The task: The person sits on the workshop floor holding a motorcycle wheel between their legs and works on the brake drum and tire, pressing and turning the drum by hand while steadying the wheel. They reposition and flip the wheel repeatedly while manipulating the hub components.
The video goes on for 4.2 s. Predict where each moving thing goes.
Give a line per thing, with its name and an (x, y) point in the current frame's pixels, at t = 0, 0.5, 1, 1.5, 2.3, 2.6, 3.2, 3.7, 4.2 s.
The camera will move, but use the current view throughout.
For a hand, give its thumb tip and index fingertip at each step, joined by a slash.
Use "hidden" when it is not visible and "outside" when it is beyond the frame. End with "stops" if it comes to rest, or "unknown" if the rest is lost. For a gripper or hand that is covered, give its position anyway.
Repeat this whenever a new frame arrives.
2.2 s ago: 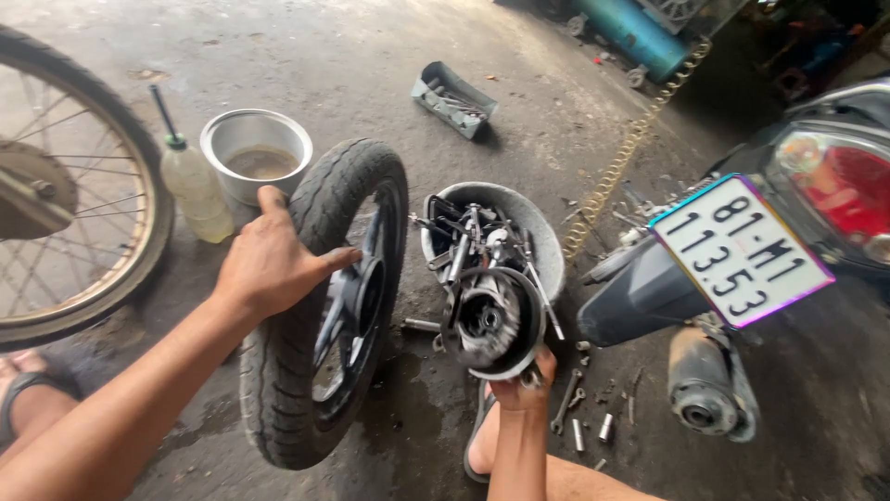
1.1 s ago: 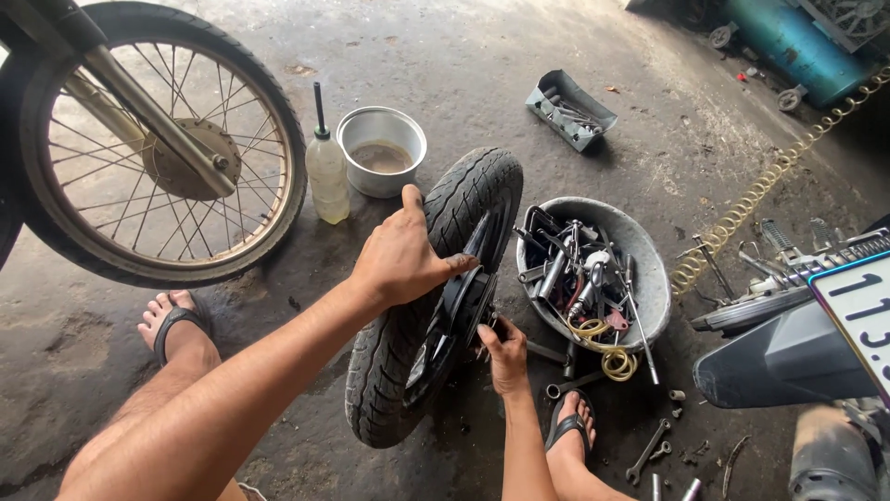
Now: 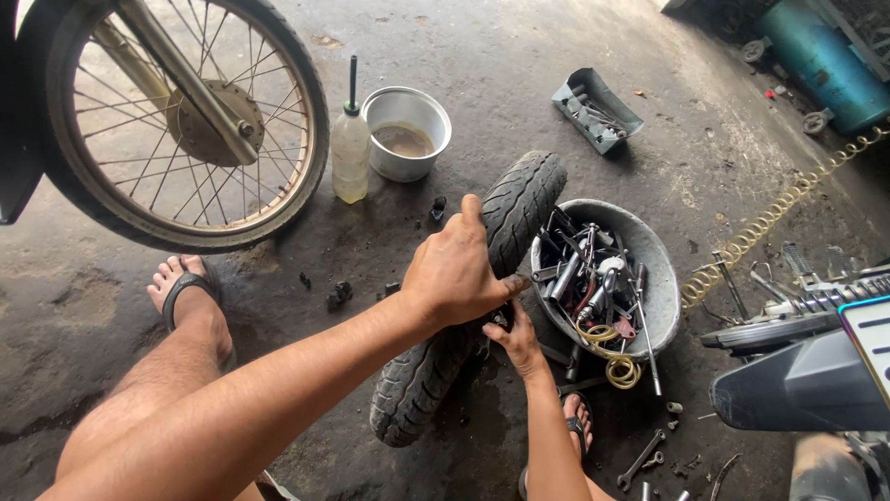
left hand: (522, 281)/(471, 217) (519, 272)/(467, 212) (517, 274)/(472, 209) (516, 278)/(475, 210) (512, 273)/(469, 208) (520, 279)/(476, 213) (517, 280)/(475, 211) (520, 282)/(478, 215) (531, 304)/(492, 225)
right hand: (486, 327)/(501, 286) (495, 320)/(498, 278) (491, 322)/(500, 281) (493, 327)/(499, 288) (475, 338)/(509, 271) (520, 285)/(499, 285) (500, 297)/(503, 287) (497, 309)/(511, 291) (512, 327)/(518, 316)

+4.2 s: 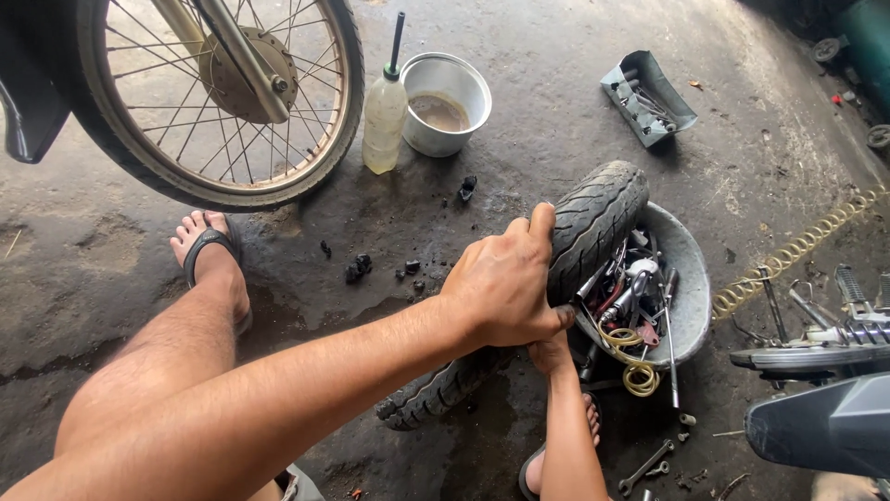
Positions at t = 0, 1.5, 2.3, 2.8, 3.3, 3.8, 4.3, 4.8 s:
black alloy motorcycle wheel with tire: (517, 295) (511, 294) (521, 293) (518, 292) (515, 291) (534, 305) stops
left hand: (571, 316)/(540, 225) (559, 323)/(534, 231) (567, 324)/(544, 236) (571, 318)/(547, 229) (574, 299)/(546, 220) (594, 322)/(568, 236) (589, 318)/(564, 236) (589, 317)/(562, 234)
right hand: (532, 324)/(540, 313) (527, 318)/(527, 319) (535, 309)/(530, 294) (531, 313)/(521, 303) (533, 327)/(521, 325) (528, 338)/(550, 311) (524, 340)/(530, 312) (515, 347)/(546, 303)

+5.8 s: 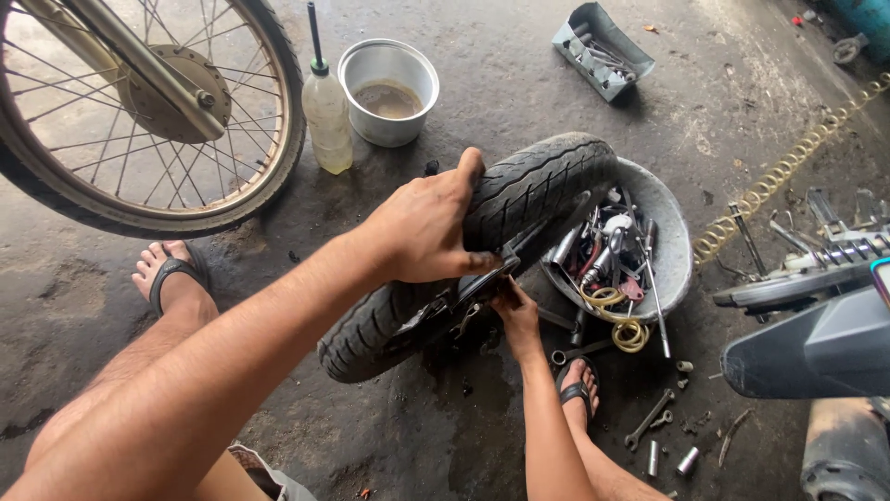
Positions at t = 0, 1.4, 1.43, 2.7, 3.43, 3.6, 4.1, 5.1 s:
black alloy motorcycle wheel with tire: (469, 259) (495, 260) (497, 258) (493, 259) (465, 282) (460, 294) (453, 309) (458, 311)
round drum brake plate with shoes: (489, 285) hidden hidden hidden (631, 344) (673, 370) (784, 498) outside
left hand: (493, 263)/(472, 167) (530, 306)/(507, 219) (529, 303)/(506, 218) (516, 292)/(494, 195) (511, 272)/(481, 190) (506, 280)/(478, 201) (503, 292)/(477, 209) (502, 292)/(480, 206)
right hand: (492, 297)/(502, 274) (512, 305)/(493, 296) (513, 305)/(494, 297) (514, 289)/(504, 282) (635, 339)/(607, 318) (693, 360)/(649, 323) (791, 457)/(711, 387) (834, 496)/(768, 384)

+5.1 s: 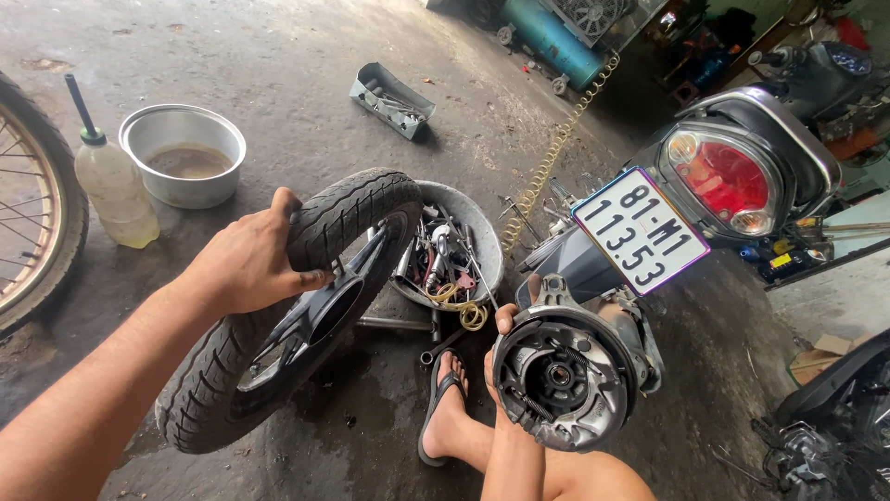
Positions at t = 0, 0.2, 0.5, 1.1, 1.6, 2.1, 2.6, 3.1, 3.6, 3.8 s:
black alloy motorcycle wheel with tire: (292, 310) (291, 310) (294, 310) (301, 288) (342, 319) (375, 313) (358, 301) stops
round drum brake plate with shoes: (563, 376) (557, 377) (550, 375) (557, 325) (530, 232) (522, 250) (546, 233) (522, 234) (526, 234) (529, 232)
left hand: (326, 280)/(289, 212) (326, 280)/(288, 212) (326, 282)/(290, 215) (291, 280)/(284, 205) (310, 279)/(358, 220) (375, 246)/(402, 217) (280, 299)/(266, 273) (323, 356)/(319, 321) (332, 347)/(342, 311) (334, 343)/(342, 314)
right hand: (566, 340)/(522, 288) (564, 342)/(521, 283) (563, 341)/(523, 276) (547, 310)/(521, 276) (523, 223)/(495, 224) (542, 245)/(509, 237) (572, 229)/(543, 223) (541, 221)/(513, 213) (545, 216)/(516, 207) (547, 215)/(518, 207)

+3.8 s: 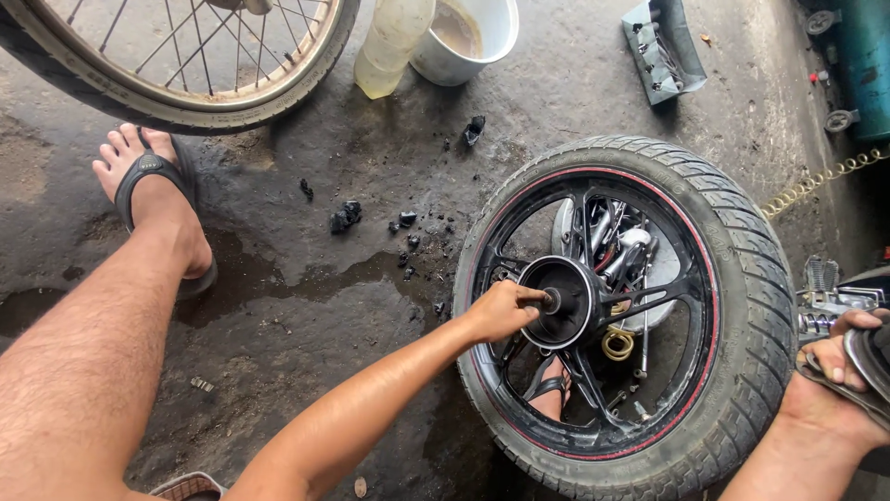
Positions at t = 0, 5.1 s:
round drum brake plate with shoes: (868, 362) outside
left hand: (528, 319)/(548, 296) (682, 500)/(691, 359)
right hand: outside/(878, 329) outside

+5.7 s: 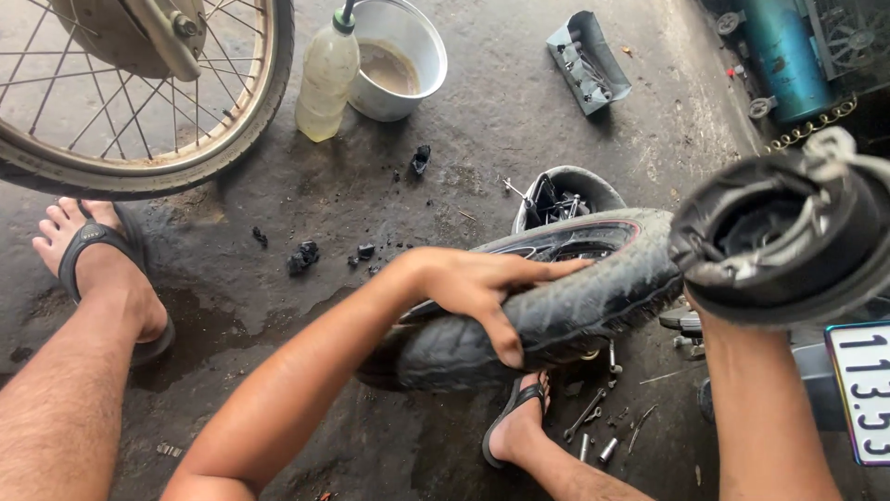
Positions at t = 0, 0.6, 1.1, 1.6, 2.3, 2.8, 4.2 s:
black alloy motorcycle wheel with tire: (528, 302) (511, 278) (548, 300) (558, 304) (558, 304) (558, 304) (584, 350)
round drum brake plate with shoes: (786, 237) (794, 278) (801, 312) (791, 320) (789, 328) (792, 322) (772, 345)
left hand: (508, 366)/(591, 260) (462, 247)/(476, 145) (505, 182)/(469, 138) (475, 357)/(487, 320) (476, 353)/(493, 322) (482, 358)/(492, 318) (599, 320)/(566, 250)

